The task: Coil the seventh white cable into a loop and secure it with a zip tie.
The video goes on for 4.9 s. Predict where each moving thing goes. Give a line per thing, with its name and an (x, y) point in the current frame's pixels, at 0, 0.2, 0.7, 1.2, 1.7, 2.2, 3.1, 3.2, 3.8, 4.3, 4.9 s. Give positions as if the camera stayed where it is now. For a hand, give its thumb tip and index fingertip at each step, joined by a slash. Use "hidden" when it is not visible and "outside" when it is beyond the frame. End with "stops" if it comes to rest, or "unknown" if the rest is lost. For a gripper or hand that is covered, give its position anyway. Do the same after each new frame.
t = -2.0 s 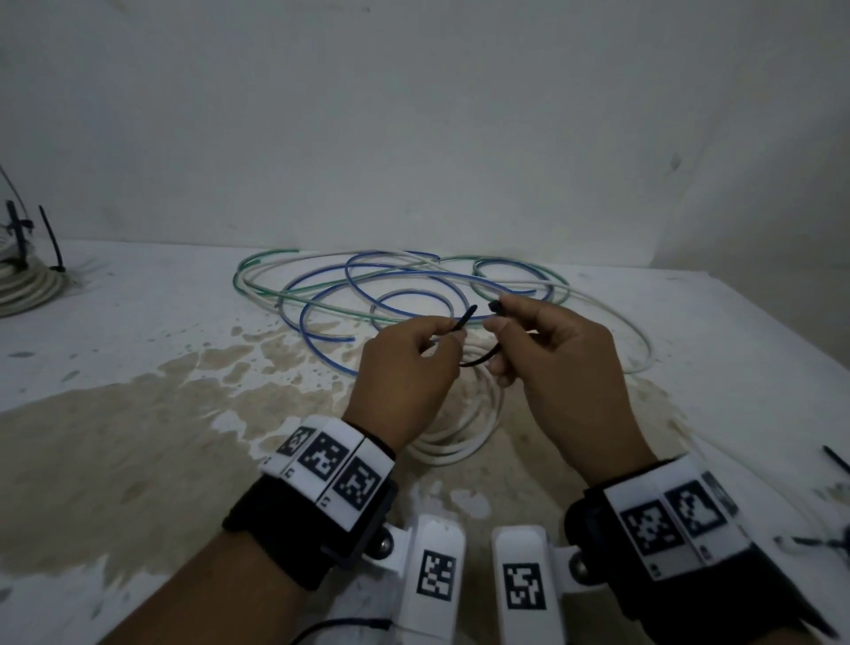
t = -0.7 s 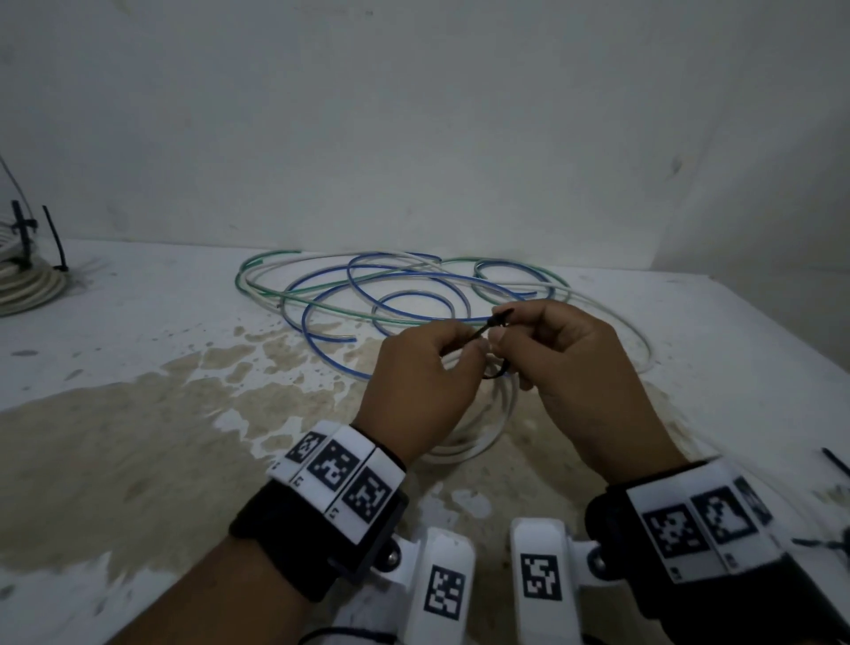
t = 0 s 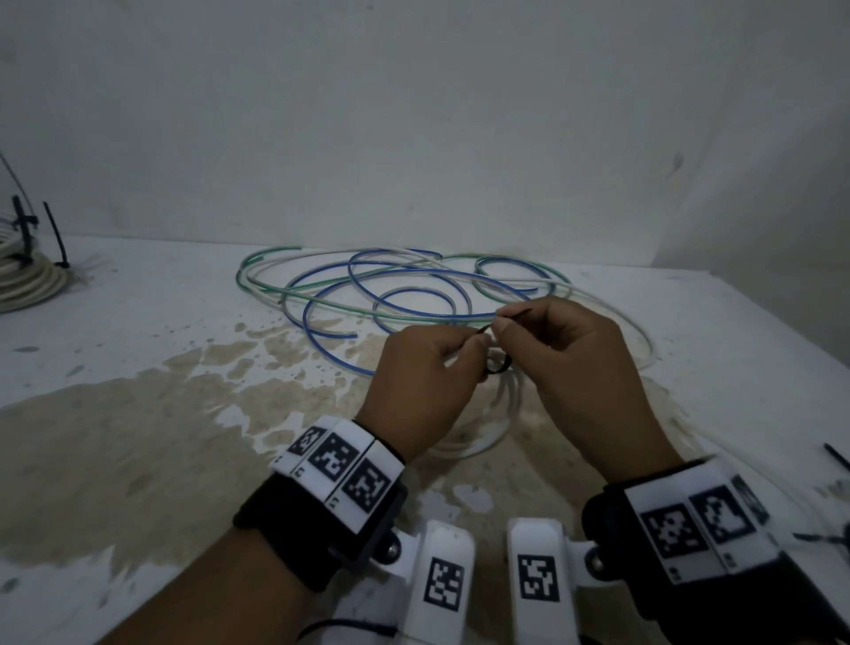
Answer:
white cable: (489, 410) (492, 401) (497, 394) (499, 392) (493, 398) (497, 409) (496, 416) (493, 419) (494, 418) (487, 419) (493, 411)
black zip tie: (494, 332) (505, 325) (511, 321) (518, 321) (525, 317) (526, 311) (509, 321) (510, 321) (505, 335) (515, 323) (484, 315)
left hand: (481, 330)/(497, 356) (486, 334)/(504, 349) (493, 334)/(505, 358) (496, 340)/(488, 373) (475, 320)/(470, 356) (506, 332)/(510, 328) (497, 336)/(501, 331) (501, 336)/(503, 335) (484, 339)/(485, 347) (502, 337)/(496, 339) (468, 342)/(481, 341)
right hand: (494, 320)/(496, 322) (488, 328)/(486, 339) (492, 323)/(490, 340) (491, 325)/(486, 341) (507, 312)/(503, 331) (500, 313)/(503, 326) (496, 329)/(495, 331) (497, 326)/(490, 332) (501, 331)/(496, 331) (504, 328)/(488, 327) (512, 349)/(498, 338)

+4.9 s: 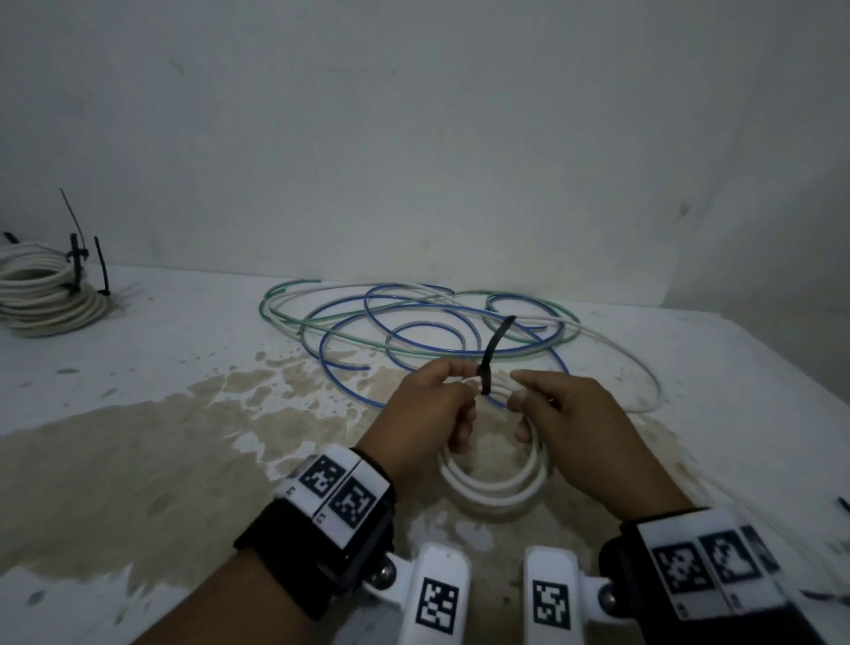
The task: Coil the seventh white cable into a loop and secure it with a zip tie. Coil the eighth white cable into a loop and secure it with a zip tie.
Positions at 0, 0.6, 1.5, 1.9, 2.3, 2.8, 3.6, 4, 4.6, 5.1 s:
white cable: (494, 450) (404, 419) outside outside outside outside outside hidden hidden hidden
black zip tie: (490, 354) (438, 325) outside outside outside outside hidden hidden hidden hidden
white cable: (542, 321) (542, 321) (542, 321) (542, 321) (542, 321) (542, 321) (542, 321) (542, 321) (542, 321) (430, 291)
left hand: (473, 379)/(486, 379) (381, 411)/(392, 429) outside outside outside outside (312, 325)/(310, 330) (352, 357)/(363, 355) (350, 358)/(342, 343) (350, 358)/(345, 342)
right hand: (516, 388)/(504, 376) (460, 374)/(446, 390) (142, 351)/(140, 361) (176, 358)/(161, 373) (181, 362)/(167, 369) (181, 362)/(167, 370) (388, 353)/(420, 384) (483, 371)/(511, 402) (477, 324)/(491, 317) (498, 318)/(506, 322)

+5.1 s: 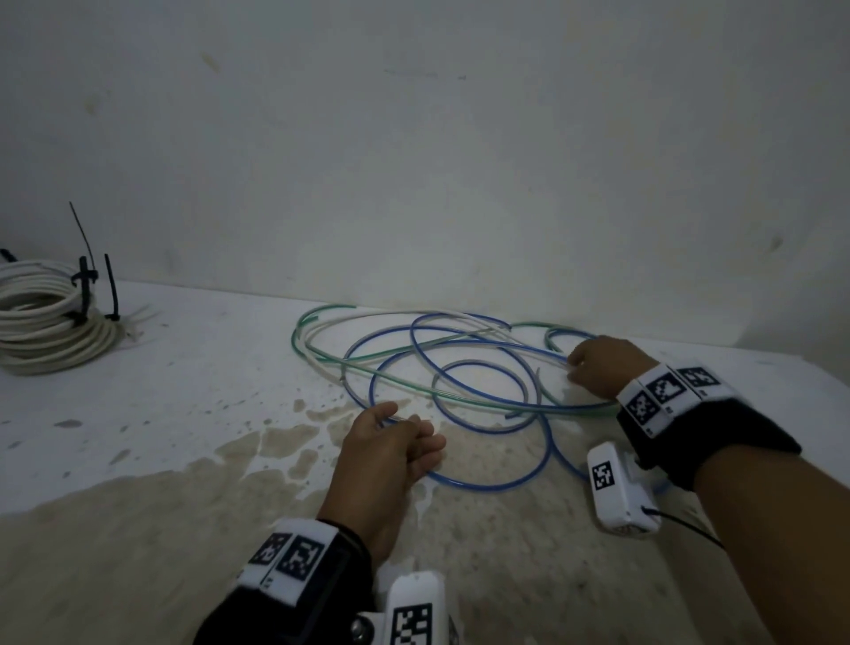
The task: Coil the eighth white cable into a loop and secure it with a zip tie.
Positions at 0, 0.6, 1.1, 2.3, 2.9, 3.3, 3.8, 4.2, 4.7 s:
white cable: (531, 348) (542, 352) (534, 355) (572, 316) (683, 300) (631, 341) (644, 552) outside (609, 641)
left hand: (415, 419)/(404, 394) (416, 420)/(414, 399) (416, 421)/(423, 409) (530, 278)/(560, 282) (448, 237)/(469, 224) (528, 297)/(548, 290) (580, 345)/(609, 338) (700, 429)/(710, 480) (599, 459)/(629, 505)
right hand: (573, 363)/(577, 366) (587, 393)/(590, 393) (584, 370)/(583, 365) (625, 359)/(592, 327) outside (821, 612)/(823, 593) outside/(788, 490) (705, 472)/(655, 469) (592, 428)/(541, 413)

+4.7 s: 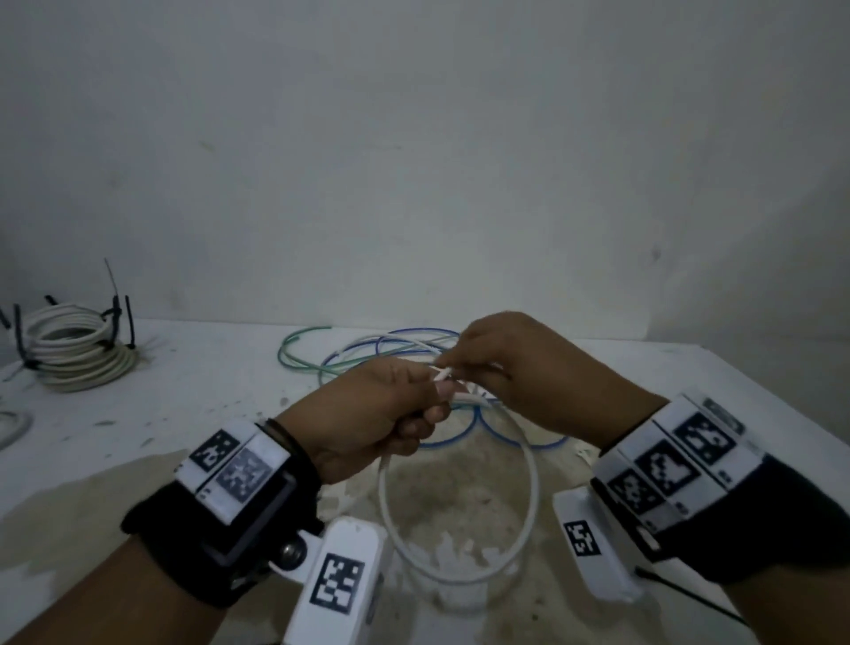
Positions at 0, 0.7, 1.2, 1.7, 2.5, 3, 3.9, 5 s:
white cable: (458, 485) (397, 325) (410, 384) (392, 327) (209, 246) outside (251, 396) (332, 361)
left hand: (452, 385)/(460, 403) (336, 296)/(356, 304) (373, 337)/(401, 347) (326, 276)/(341, 291) (90, 221)/(105, 240) outside (263, 342)/(283, 374) (268, 271)/(319, 320)
right hand: (444, 365)/(427, 367) (424, 325)/(431, 286) (432, 336)/(436, 371) (471, 325)/(473, 347) (465, 325)/(452, 306) (379, 355)/(340, 334) (266, 358)/(274, 363) (339, 289)/(353, 333)

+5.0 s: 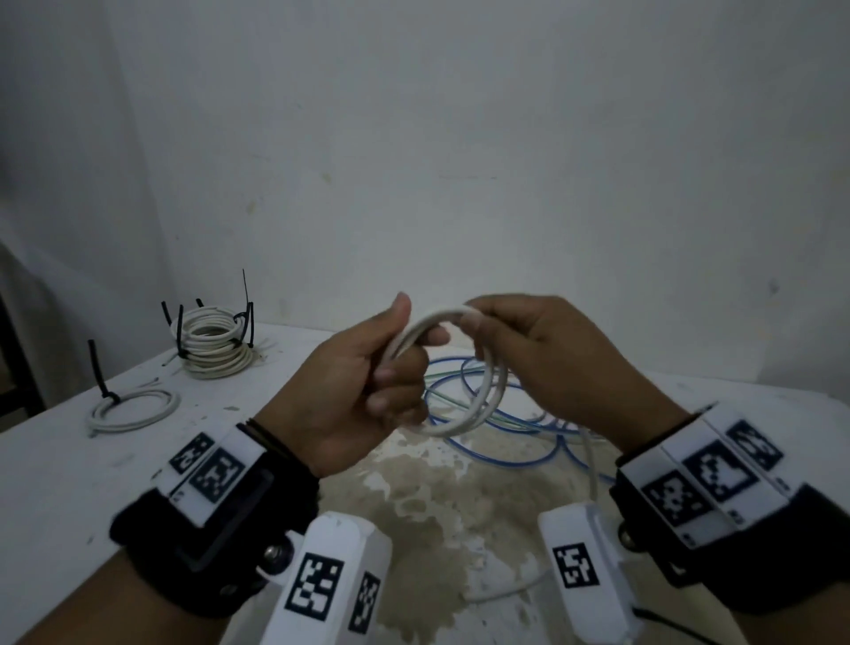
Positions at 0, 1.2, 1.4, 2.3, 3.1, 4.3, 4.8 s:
white cable: (452, 372) (514, 377) (579, 277) (557, 458) (562, 492) (567, 518) (646, 523)
left hand: (405, 292)/(446, 336) (482, 301)/(478, 308) (540, 383)/(559, 450) (508, 380)/(532, 383) (546, 436)/(565, 448) (552, 431)/(564, 475) (646, 438)/(656, 460)
right hand: (460, 310)/(469, 349) (511, 314)/(495, 334) (624, 227)/(597, 249) (571, 424)/(547, 440) (595, 439)/(581, 412) (559, 453)/(540, 441) (660, 458)/(627, 435)

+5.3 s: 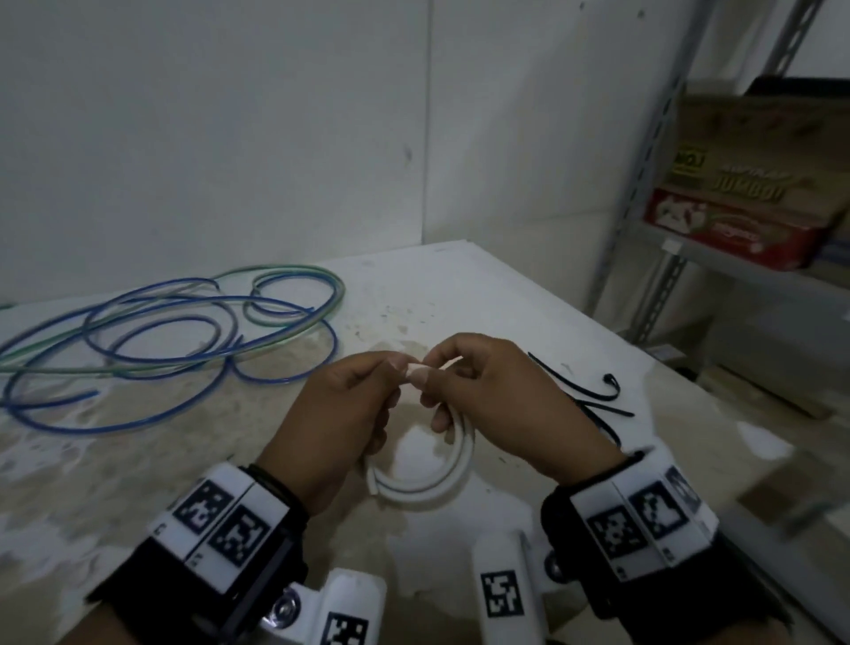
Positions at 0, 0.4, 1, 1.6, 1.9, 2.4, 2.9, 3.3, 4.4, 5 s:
white cable: (420, 446) (377, 420) (362, 418) (361, 419) (362, 420) (362, 418) (341, 399) (224, 356) (119, 376) (147, 372)
black zip tie: (578, 386) (578, 386) hidden hidden hidden (529, 360) (516, 307) (319, 268) (193, 382) (90, 350)
left hand: (397, 356)/(422, 374) (337, 362)/(360, 361) (323, 363)/(342, 357) (323, 363)/(340, 359) (323, 364)/(340, 359) (318, 364)/(332, 358) (291, 353)/(304, 360) (156, 324)/(180, 337) (48, 348)/(70, 367) (115, 350)/(140, 340)
right hand: (411, 367)/(419, 378) (544, 337)/(538, 348) (506, 401)/(525, 389) (495, 403)/(516, 398) (498, 402)/(534, 391) (529, 403)/(548, 397) (502, 293)/(529, 310) (326, 254)/(296, 254) (231, 384)/(227, 416) (135, 365)/(112, 379)

